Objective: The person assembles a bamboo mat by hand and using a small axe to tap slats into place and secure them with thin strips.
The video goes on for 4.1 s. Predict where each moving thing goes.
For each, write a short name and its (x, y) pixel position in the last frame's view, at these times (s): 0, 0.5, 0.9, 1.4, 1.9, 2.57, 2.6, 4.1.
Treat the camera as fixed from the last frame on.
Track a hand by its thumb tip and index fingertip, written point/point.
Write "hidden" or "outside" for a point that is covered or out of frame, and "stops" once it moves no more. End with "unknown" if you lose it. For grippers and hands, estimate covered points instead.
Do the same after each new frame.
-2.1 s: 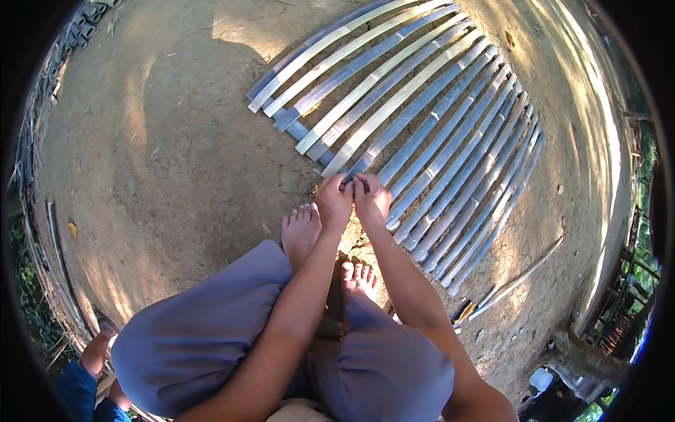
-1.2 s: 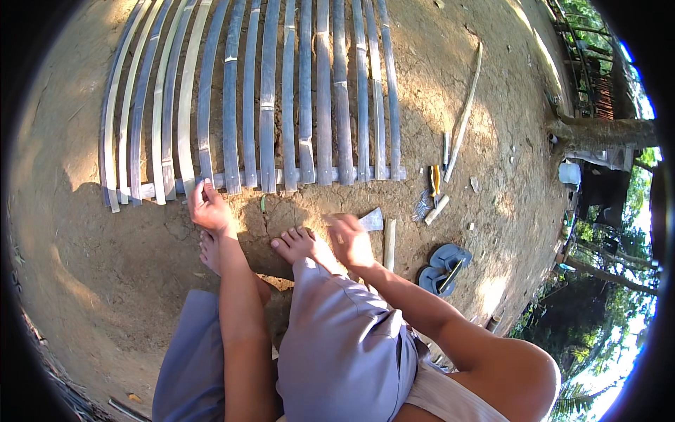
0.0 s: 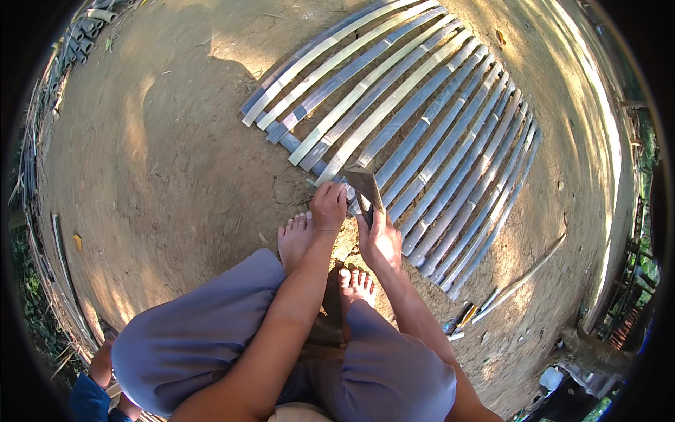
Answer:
small axe: (365, 196) (359, 194) (379, 200) (399, 244) (399, 243) (369, 192) (367, 191) (383, 202)
left hand: (343, 189)/(341, 185) (343, 189)/(343, 185) (332, 195)/(329, 192) (335, 192)/(336, 192) (333, 191)/(335, 191) (338, 192)/(341, 198) stops
right hand: (360, 220)/(373, 197) (361, 220)/(374, 197) (370, 224)/(387, 203) (381, 266)/(400, 253) (380, 266)/(398, 253) (366, 223)/(379, 203) (366, 222)/(378, 202) (375, 227)/(391, 206)

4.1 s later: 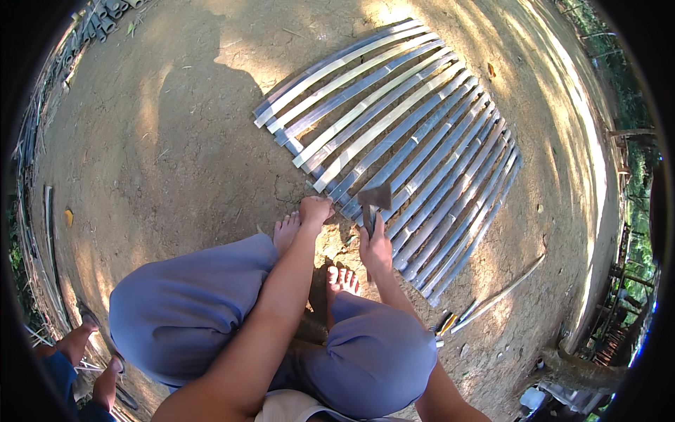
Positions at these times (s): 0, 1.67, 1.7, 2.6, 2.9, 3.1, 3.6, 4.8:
small axe: (372, 205) (384, 317) stops
left hand: (329, 196)/(330, 205) (308, 180)/(309, 189) (308, 181)/(309, 190) (315, 185)/(313, 181) (321, 185)/(324, 179) (319, 186)/(322, 180) (319, 166)/(319, 165) (309, 178)/(312, 173)
right hand: (363, 229)/(378, 211) (426, 331)/(426, 331) (427, 331)/(428, 331) (330, 181)/(335, 180) (331, 179)/(334, 178) (332, 181)/(338, 181) (363, 212)/(366, 214) (335, 179)/(335, 178)

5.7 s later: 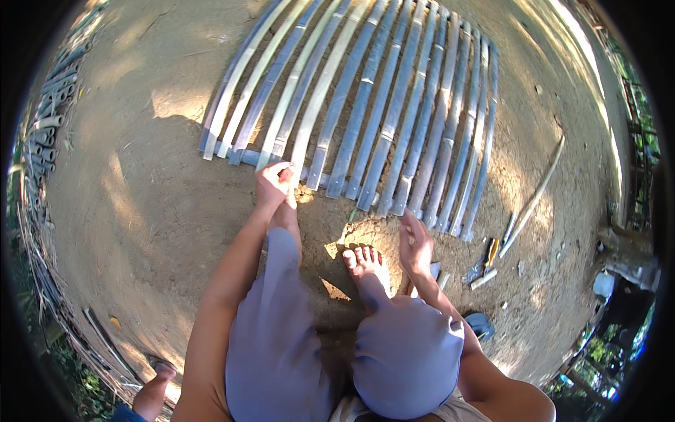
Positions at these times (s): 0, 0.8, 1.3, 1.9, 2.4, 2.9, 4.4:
small axe: (428, 274) (427, 274) (329, 166) (304, 159) (312, 167) (314, 157) (323, 171)
left hand: (289, 169)/(288, 164) (290, 170)/(289, 165) (296, 171)/(296, 168) (298, 171)/(296, 168) (301, 172)/(300, 170) (299, 183)/(293, 179) (299, 179)/(302, 188)
right hand: (404, 227)/(406, 211) (350, 265)/(351, 251) (339, 198)/(346, 169) (321, 186)/(326, 158) (322, 193)/(328, 167) (325, 184)/(331, 155) (333, 199)/(339, 170)

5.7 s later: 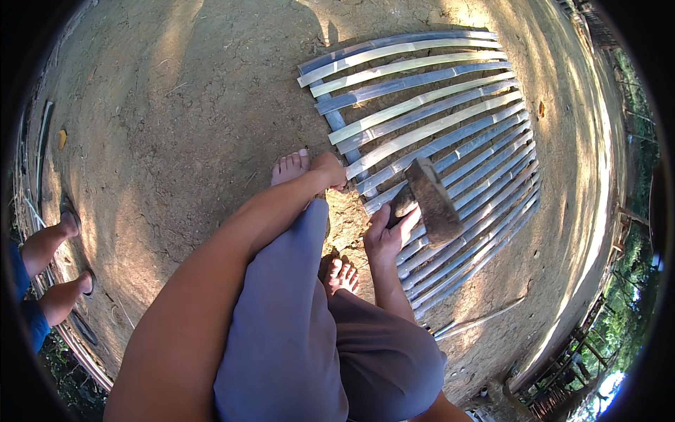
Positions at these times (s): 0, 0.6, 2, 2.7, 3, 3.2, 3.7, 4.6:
small axe: (422, 203) (373, 162) (371, 169) (392, 202) (394, 286) (383, 300) stops
left hand: (347, 176)/(338, 184) (346, 173)/(334, 177) (346, 175)/(337, 181) (344, 174)/(328, 182) (330, 140)/(320, 149) (325, 135)/(322, 142) (315, 106)/(312, 113) (304, 90)/(302, 94)
right hand: (384, 206)/(410, 195) (367, 192)/(386, 170) (363, 200)/(381, 178) (369, 230)/(389, 219) (362, 304)/(375, 304) (324, 268)/(334, 263) (326, 265)/(335, 262) (325, 272)/(333, 260)

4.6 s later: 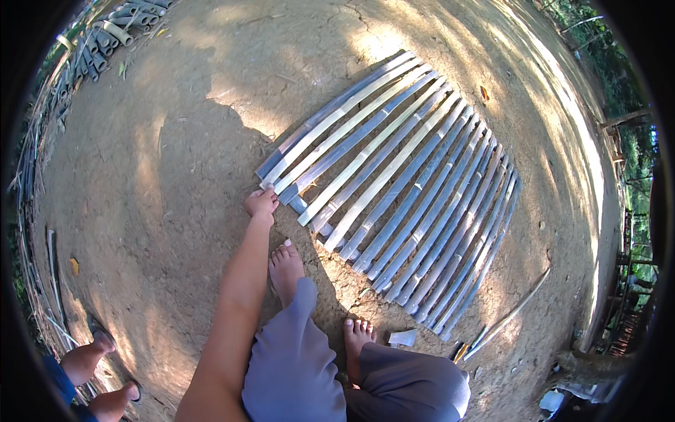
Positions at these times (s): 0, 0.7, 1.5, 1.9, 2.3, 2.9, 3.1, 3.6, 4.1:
long pale bamboo slat: (331, 119) (330, 124) (337, 117) (328, 126) (328, 126) (328, 126) (328, 126) (346, 114) (353, 110)
left hand: (270, 185)/(270, 189) (273, 185)/(274, 192) (268, 187)/(268, 194) (239, 184)/(237, 187) (280, 173)/(279, 166) (304, 200)/(300, 184) (304, 191)/(301, 178) (297, 157)/(332, 135) (306, 157)/(331, 141)
right hand: (346, 331)/(349, 319) (348, 328)/(355, 320) (350, 321)/(355, 309) (420, 299)/(430, 292) (401, 280)/(404, 259) (296, 226)/(306, 204) (296, 220)/(307, 206) (284, 196)/(309, 168) (280, 202)/(306, 172)

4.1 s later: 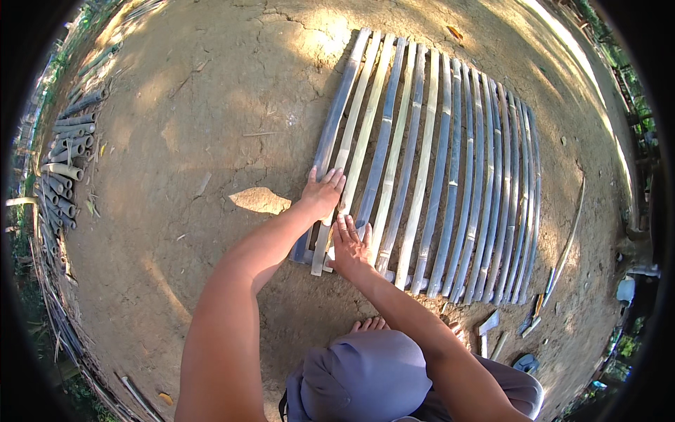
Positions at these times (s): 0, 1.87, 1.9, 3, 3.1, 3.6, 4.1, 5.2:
long pale bamboo slat: (348, 135) (342, 186) (333, 196) (353, 240) (339, 230) (355, 127) stops
left hand: (326, 206)/(341, 176) (325, 217)/(349, 177) (330, 232)/(355, 192) (367, 318)/(395, 291) (354, 273)/(372, 237) (328, 247)/(327, 235) (339, 251)/(330, 245) (350, 244)/(347, 235)
right hand: (327, 266)/(336, 223) (508, 306)/(524, 303) (481, 313)/(498, 308) (428, 341)/(452, 328) (428, 337)/(452, 328) (453, 337)/(468, 325) (490, 354)/(494, 334) (516, 328)/(516, 330)

